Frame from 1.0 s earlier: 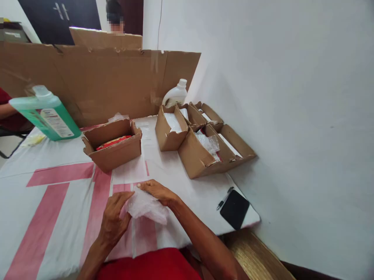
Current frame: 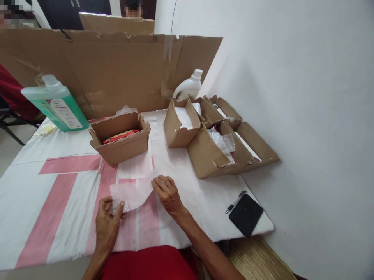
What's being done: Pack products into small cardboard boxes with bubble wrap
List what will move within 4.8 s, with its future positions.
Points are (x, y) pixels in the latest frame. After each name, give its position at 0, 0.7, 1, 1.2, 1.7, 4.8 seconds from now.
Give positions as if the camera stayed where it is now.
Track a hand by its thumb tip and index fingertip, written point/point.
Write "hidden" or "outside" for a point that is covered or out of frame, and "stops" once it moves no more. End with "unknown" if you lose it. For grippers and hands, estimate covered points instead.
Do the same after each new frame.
folded bubble wrap piece: (132, 194) (147, 192) (150, 187) (151, 184) (155, 186) (190, 148)
left hand: (123, 201)/(114, 200) (130, 209)/(126, 197) (142, 205)/(148, 198) (140, 201)/(148, 197) (151, 182)/(153, 176) unknown
right hand: (157, 185)/(150, 183) (148, 205)/(144, 204) (153, 197)/(153, 187) (145, 208)/(148, 193) (160, 187)/(160, 184) unknown

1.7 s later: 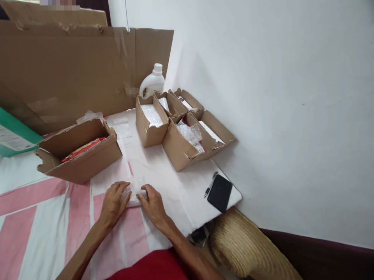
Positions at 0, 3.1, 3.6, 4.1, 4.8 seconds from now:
cardboard box with red snack packets: (81, 153) hidden hidden (152, 166) (172, 152)
folded bubble wrap piece: (134, 194) (159, 148) stops

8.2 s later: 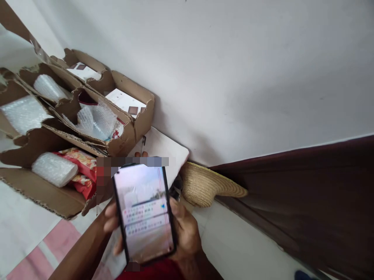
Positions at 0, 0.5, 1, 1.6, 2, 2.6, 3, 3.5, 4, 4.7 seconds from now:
folded bubble wrap piece: (54, 169) (54, 169) (54, 169) (48, 167) (47, 139) (81, 102) hidden hidden hidden hidden
black smartphone: (145, 213) (157, 161) (153, 156) stops
long bubble wrap strip: (25, 114) (25, 114) (25, 114) (25, 114) (22, 114) (28, 120) (21, 119) outside outside outside
small bubble wrap piece: (50, 88) (50, 88) (50, 88) (50, 88) (50, 88) (52, 89) (48, 85) (32, 64) (52, 69) hidden
crumpled bubble wrap sheet: (96, 121) (96, 121) (96, 121) (96, 121) (96, 121) (88, 128) (91, 126) (134, 26) (102, 93) (110, 82)
black pen: (143, 145) (126, 146) hidden hidden hidden hidden hidden hidden hidden hidden
right hand: (170, 198)/(143, 204) (158, 157)/(159, 157) (152, 162)/(156, 157) (55, 179)/(47, 173) (10, 145)/(50, 143) (86, 120)/(73, 108) (95, 122)/(96, 125) (115, 26)/(116, 1) (107, 92)/(105, 92) (101, 70)/(106, 79)

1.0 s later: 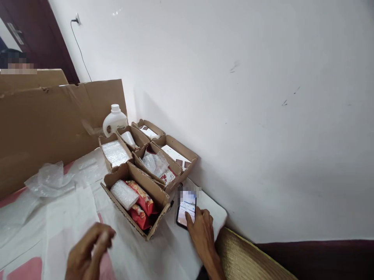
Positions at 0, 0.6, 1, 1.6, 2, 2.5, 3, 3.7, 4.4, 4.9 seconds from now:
folded bubble wrap piece: (124, 194) (119, 189) (144, 172) (149, 149) hidden hidden hidden hidden hidden hidden
long bubble wrap strip: (115, 152) (115, 152) (114, 149) (115, 153) (115, 152) (107, 127) (110, 116) (115, 119) (120, 123) (46, 161)
small bubble wrap piece: (129, 139) (129, 139) (129, 139) (132, 138) (133, 136) (133, 127) (135, 127) hidden hidden hidden
crumpled bubble wrap sheet: (155, 163) (155, 163) (155, 163) (149, 168) (149, 165) (202, 126) (161, 144) (171, 140) (186, 134) (135, 205)
left hand: (108, 232)/(111, 236) (109, 150)/(111, 145) (121, 159)/(126, 156) (137, 145)/(135, 138) (138, 126)/(133, 128) (146, 116)/(146, 113) (155, 135)/(152, 131) unknown
right hand: (189, 212)/(192, 209) (123, 200)/(117, 194) (133, 172)/(144, 175) (150, 161)/(144, 152) (153, 164)/(152, 166) (195, 127)/(196, 118) (165, 146)/(162, 145) (168, 135)/(168, 139) (188, 129)/(193, 132) unknown

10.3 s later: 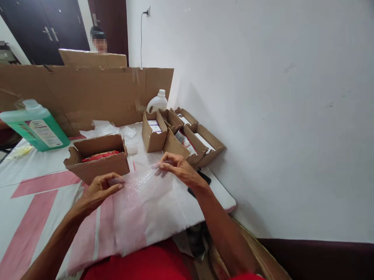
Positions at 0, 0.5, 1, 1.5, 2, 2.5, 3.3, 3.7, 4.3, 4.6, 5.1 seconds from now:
clear bubble wrap sheet: (140, 191) (131, 218) (132, 201) (131, 198) (131, 196) (132, 193) (134, 202) (137, 201) (138, 194) stops
left hand: (122, 185)/(123, 184) (110, 231)/(118, 227) (115, 201)/(114, 202) (115, 194)/(115, 197) (118, 197)/(115, 188) (121, 209)/(126, 201) (128, 224)/(130, 212) (125, 219)/(132, 217) (132, 204)/(132, 196) (133, 212)/(137, 204) (128, 214)/(135, 207)
right hand: (159, 165)/(161, 168) (149, 222)/(144, 217) (149, 193)/(149, 196) (148, 186)/(147, 191) (148, 185)/(148, 187) (136, 214)/(133, 202) (136, 213)/(132, 215) (143, 221)/(139, 212) (147, 206)/(147, 202) (147, 205)/(145, 200) (145, 192)/(145, 183)

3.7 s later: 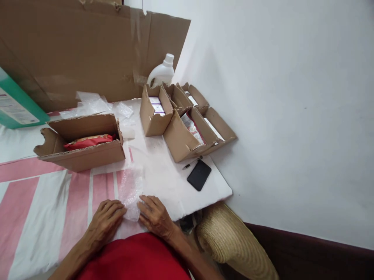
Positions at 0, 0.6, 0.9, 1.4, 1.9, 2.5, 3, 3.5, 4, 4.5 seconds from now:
clear bubble wrap sheet: (132, 193) (134, 184) (134, 183) (133, 184) (128, 181) (129, 186) (128, 181) (129, 182) (125, 180) (128, 179)
left hand: (119, 214)/(127, 212) (127, 197)/(127, 188) (129, 205)/(133, 197) (123, 207)/(130, 200) (122, 209)/(131, 202) (127, 210)/(131, 201) (124, 188)/(126, 182) (124, 192)/(126, 184) (119, 181)/(118, 175) (118, 187)/(123, 181)
right hand: (140, 215)/(135, 206) (144, 197)/(143, 193) (144, 198)/(142, 193) (142, 185)/(142, 175) (130, 193)/(123, 186) (134, 212)/(134, 199) (137, 184)/(135, 181) (130, 190)/(130, 178) (130, 178)/(130, 173) (127, 189)/(129, 167)

